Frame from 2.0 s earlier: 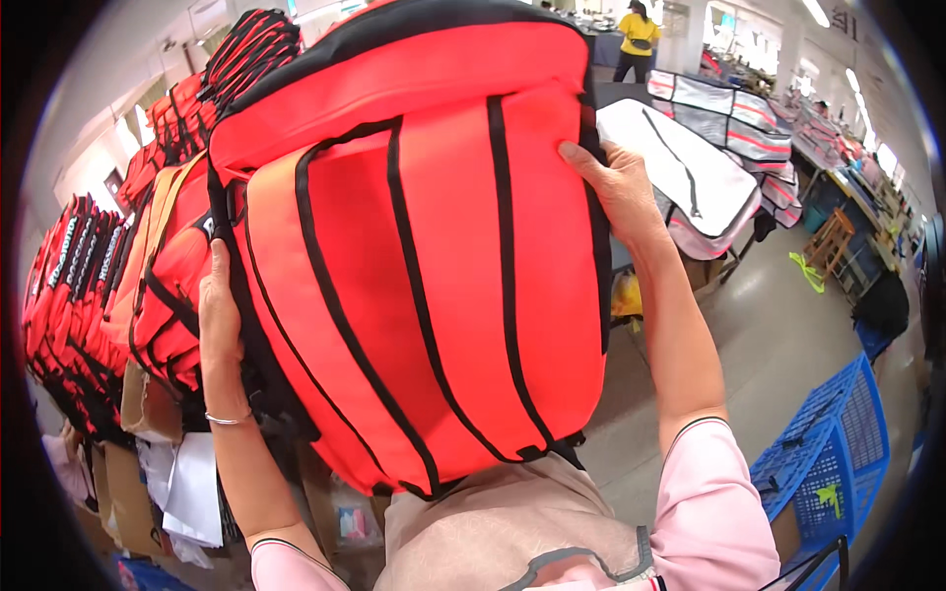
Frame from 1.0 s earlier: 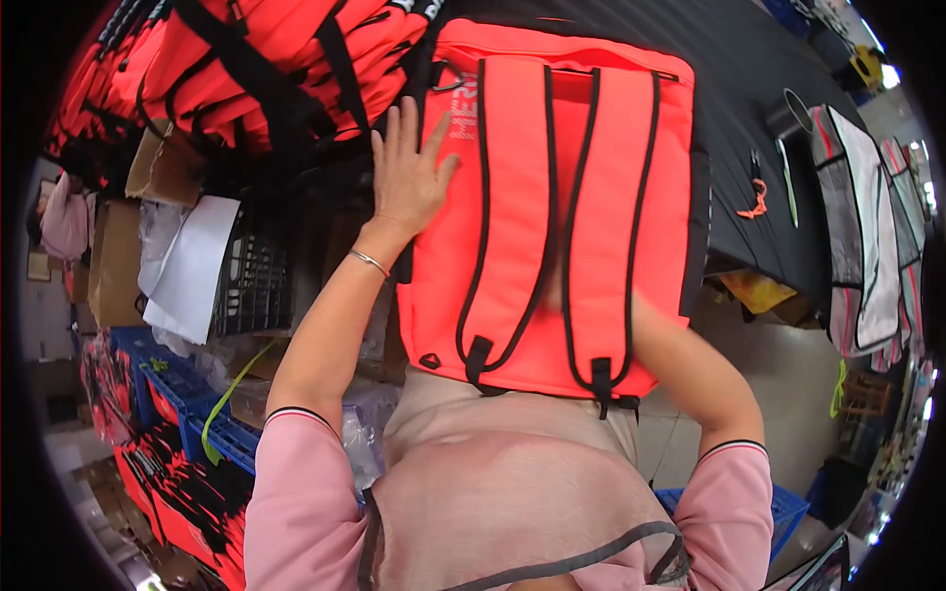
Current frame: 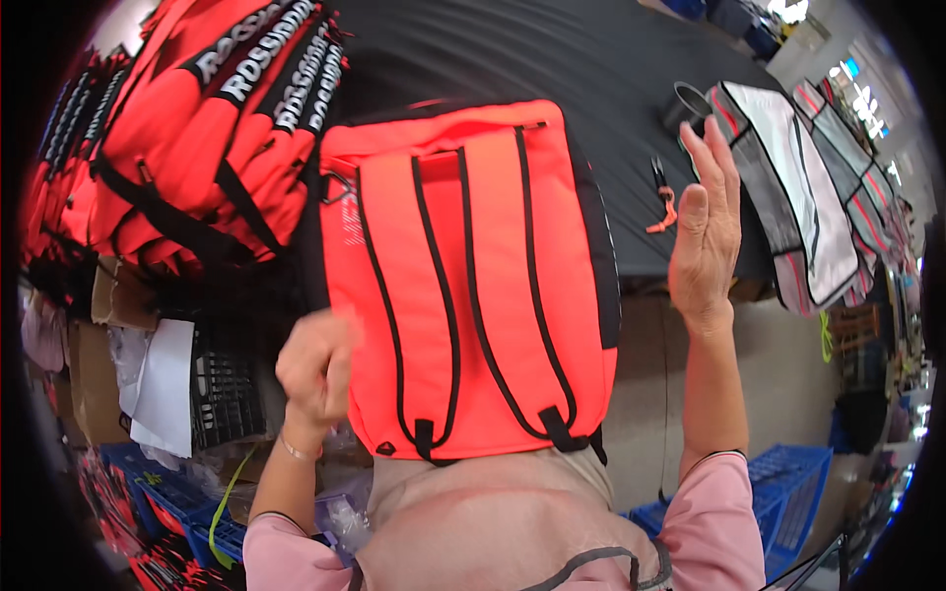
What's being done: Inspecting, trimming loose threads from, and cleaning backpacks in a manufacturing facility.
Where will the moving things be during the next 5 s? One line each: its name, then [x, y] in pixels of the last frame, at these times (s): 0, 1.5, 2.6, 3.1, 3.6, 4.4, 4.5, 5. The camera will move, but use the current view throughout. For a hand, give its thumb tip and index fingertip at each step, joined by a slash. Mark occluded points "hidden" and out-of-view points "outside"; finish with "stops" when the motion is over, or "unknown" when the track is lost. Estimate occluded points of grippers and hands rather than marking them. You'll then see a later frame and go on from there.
red backpack with black trim: [466, 281] [472, 267] [470, 243] [467, 247] [462, 252] [474, 249] [490, 237] outside
left hand: [346, 340]/[353, 337] [384, 398]/[358, 372] [275, 281]/[262, 290] [172, 66]/[191, 48] [174, 60]/[170, 60] [375, 360]/[364, 324] [364, 353]/[356, 304] unknown
right hand: [686, 183]/[684, 136] [606, 293]/[619, 260] [610, 269]/[636, 236] [602, 281]/[626, 245] [598, 281]/[623, 245] [637, 245]/[652, 191] [672, 220]/[678, 170] unknown

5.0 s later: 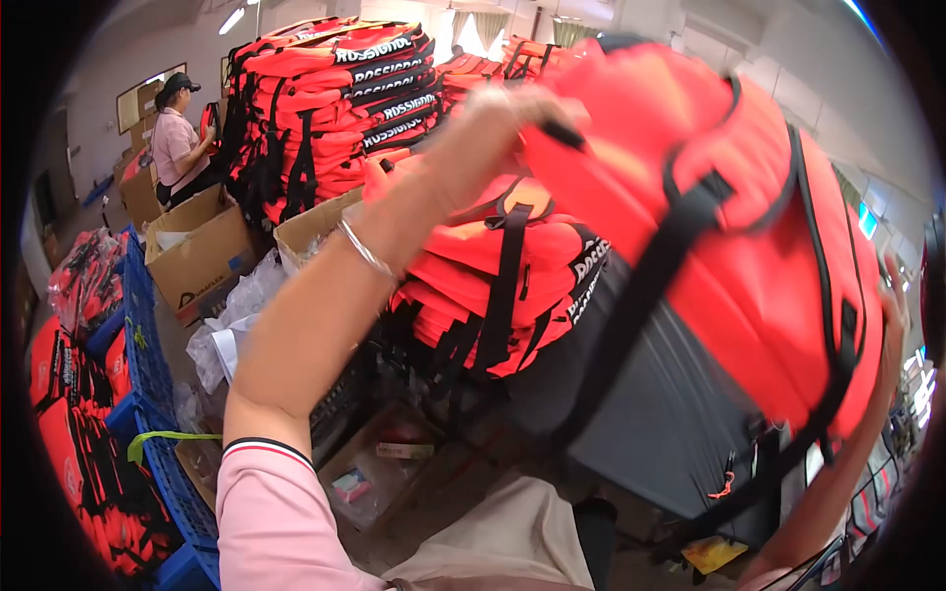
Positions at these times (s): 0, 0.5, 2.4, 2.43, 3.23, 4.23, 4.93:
red backpack with black trim: [724, 222] [500, 174] [493, 163] stops
pink and white inside-out backpack: [815, 485] [815, 485] [821, 489] [816, 481] [889, 440] [685, 420] [657, 424]
left hand: [570, 107]/[577, 115] [371, 128]/[368, 136] unknown
right hand: [882, 292]/[882, 261] [611, 180]/[613, 178] [797, 509]/[801, 510] [798, 508]/[801, 510] unknown

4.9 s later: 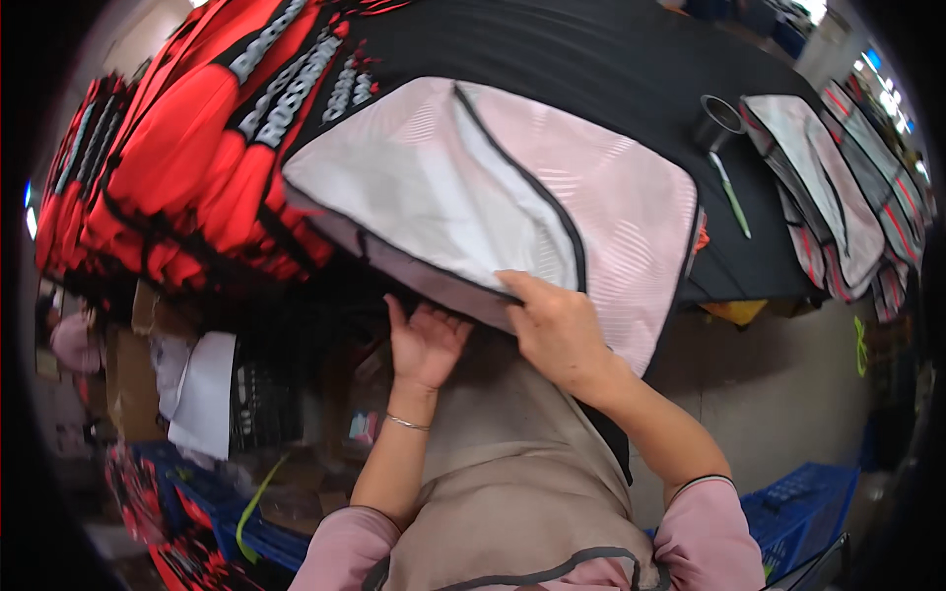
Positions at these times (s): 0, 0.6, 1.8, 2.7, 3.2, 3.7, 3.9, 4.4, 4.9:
pink and white inside-out backpack: [503, 214] [497, 223] [569, 202] [528, 228] [542, 237] [541, 238] [539, 238] [589, 228] [551, 238]
green and white toothbrush: [730, 195] [730, 195] [731, 196] [735, 213] [734, 162] [733, 125] [731, 129] [734, 116] [721, 130]
left hand: [388, 290]/[441, 276] [429, 281]/[433, 287] [453, 198]/[425, 157] [392, 211]/[389, 173] [405, 257]/[400, 206] [407, 262]/[398, 223] [404, 264]/[395, 224] [513, 228]/[540, 201] [495, 204]/[520, 182]
right hand: [516, 304]/[506, 276] [538, 303]/[536, 275] [731, 221]/[737, 215] [718, 244]/[714, 240] [744, 194]/[739, 186] [745, 130]/[744, 129] [743, 132]/[742, 132] [743, 139]/[740, 139] [717, 154]/[709, 156]

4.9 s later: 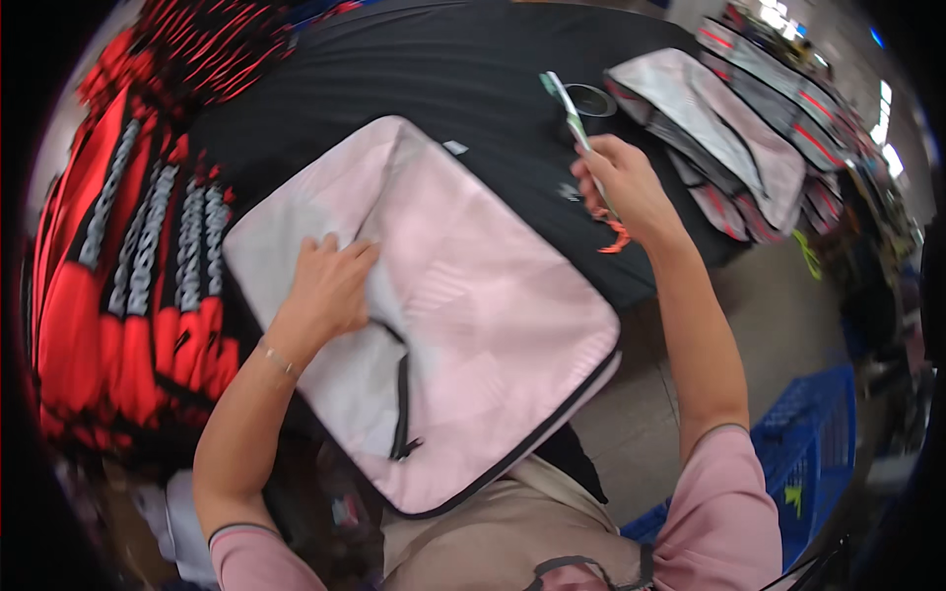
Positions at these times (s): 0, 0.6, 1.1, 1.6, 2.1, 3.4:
pink and white inside-out backpack: [421, 310] [413, 310] [460, 346] [435, 346] [421, 338] [416, 347]
green and white toothbrush: [575, 126] [440, 245] [441, 243] [401, 262] [373, 249] [430, 342]
left hand: [357, 292]/[376, 259] [378, 203]/[389, 176] [331, 254]/[340, 217] [339, 221]/[339, 193] [343, 222]/[341, 194] [344, 327]/[362, 285]
right hand: [579, 153]/[572, 157] [464, 290]/[459, 258] [459, 278]/[449, 245] [419, 306]/[415, 265] [390, 299]/[383, 255] [487, 366]/[444, 342]

